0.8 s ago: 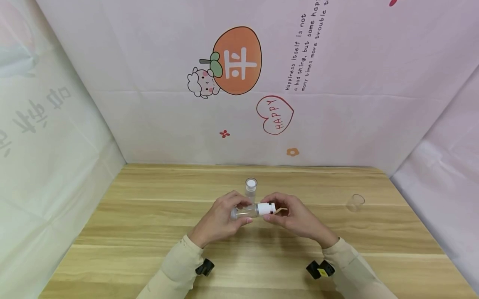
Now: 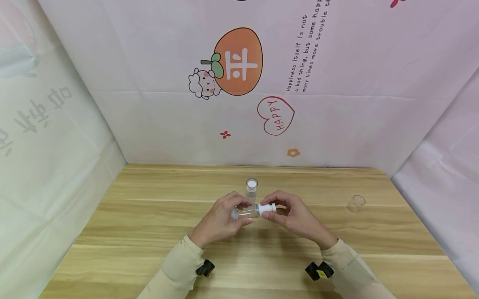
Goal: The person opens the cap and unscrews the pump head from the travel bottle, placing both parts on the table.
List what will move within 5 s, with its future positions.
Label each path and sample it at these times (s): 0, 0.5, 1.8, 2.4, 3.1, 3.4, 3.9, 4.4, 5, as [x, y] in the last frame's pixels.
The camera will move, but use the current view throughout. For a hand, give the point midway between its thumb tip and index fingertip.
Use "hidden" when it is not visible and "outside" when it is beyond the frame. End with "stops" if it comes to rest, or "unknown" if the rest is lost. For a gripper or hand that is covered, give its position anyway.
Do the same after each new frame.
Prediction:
clear travel bottle body: [245, 213] [245, 213] [244, 213] [243, 213] [239, 212] [238, 212] stops
white pump head: [267, 209] [267, 210] [281, 202] [292, 199] [304, 198] [307, 198] [311, 198] stops
left hand: [257, 213] [257, 214] [253, 214] [252, 213] [249, 212] stops
right hand: [267, 210] [267, 211] [279, 203] [291, 199] [303, 197] [308, 197] [312, 199] stops

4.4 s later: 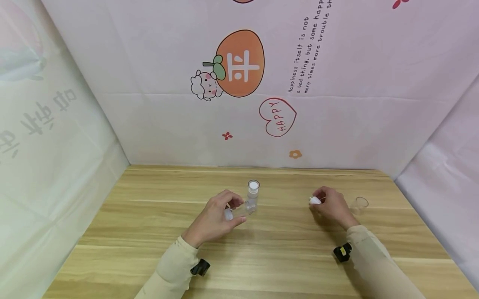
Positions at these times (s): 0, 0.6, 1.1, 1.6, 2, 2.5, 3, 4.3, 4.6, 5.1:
clear travel bottle body: [239, 212] [238, 210] [233, 207] [224, 202] [216, 199] [204, 196] [192, 193] [162, 196] [155, 197] [146, 199]
left hand: [249, 212] [247, 212] [243, 207] [234, 201] [226, 199] [214, 194] [202, 191] [166, 191] [158, 192] [148, 194]
right hand: [317, 202] [317, 202] [316, 199] [315, 196] [310, 197] [298, 201] [289, 206] [281, 215] [280, 217] [280, 223]

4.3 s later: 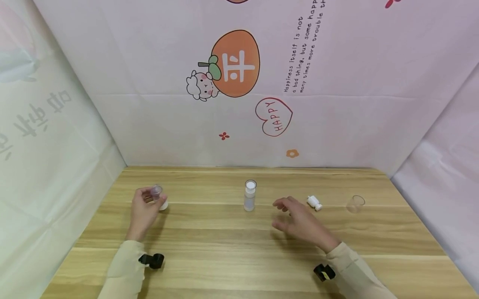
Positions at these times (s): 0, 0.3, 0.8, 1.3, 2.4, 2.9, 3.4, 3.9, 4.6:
clear travel bottle body: [159, 197] [152, 198] [143, 200] [139, 201] [135, 202] stops
left hand: [163, 192] [155, 193] [145, 195] [142, 197] [137, 198] [137, 199] [137, 195] [142, 188] [163, 185]
right hand: [278, 214] [277, 216] [277, 223] [279, 228] [284, 229] [284, 229] [286, 227] [288, 225] [289, 223]

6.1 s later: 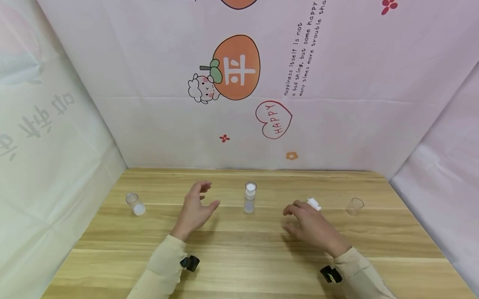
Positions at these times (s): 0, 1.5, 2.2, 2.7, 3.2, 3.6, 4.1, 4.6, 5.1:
left hand: [220, 193] [249, 198] [255, 199] [256, 198] [257, 200] [259, 201] [260, 201] [261, 204] [259, 209]
right hand: [289, 222] [283, 222] [283, 222] [283, 221] [282, 221] [281, 221] [280, 218] [278, 214] [275, 215]

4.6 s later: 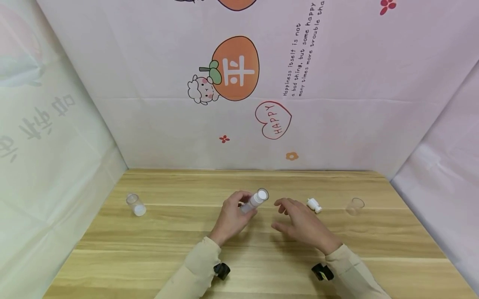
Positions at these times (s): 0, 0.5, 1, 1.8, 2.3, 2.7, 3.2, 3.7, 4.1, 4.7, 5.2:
capped clear travel bottle with white pump: [254, 201] [254, 205] [253, 209] [253, 215] [254, 217] [254, 219] [255, 219] [254, 217] stops
left hand: [260, 204] [258, 209] [257, 213] [255, 218] [255, 220] [255, 221] [257, 222] [256, 221] stops
right hand: [278, 215] [275, 215] [270, 215] [264, 216] [263, 217] [264, 219] [265, 220] [265, 219] stops

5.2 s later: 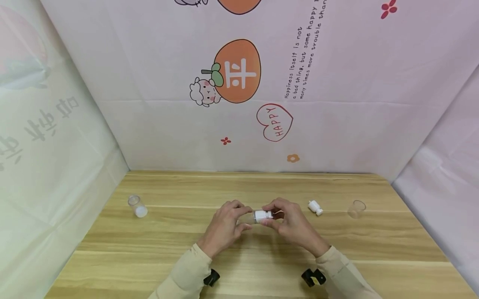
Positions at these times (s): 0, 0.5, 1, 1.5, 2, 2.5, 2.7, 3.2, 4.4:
capped clear travel bottle with white pump: [254, 217] [255, 217] [255, 214] [256, 209] stops
left hand: [257, 220] [257, 220] [258, 216] [258, 211] stops
right hand: [267, 217] [266, 216] [268, 214] [268, 210] [269, 206] stops

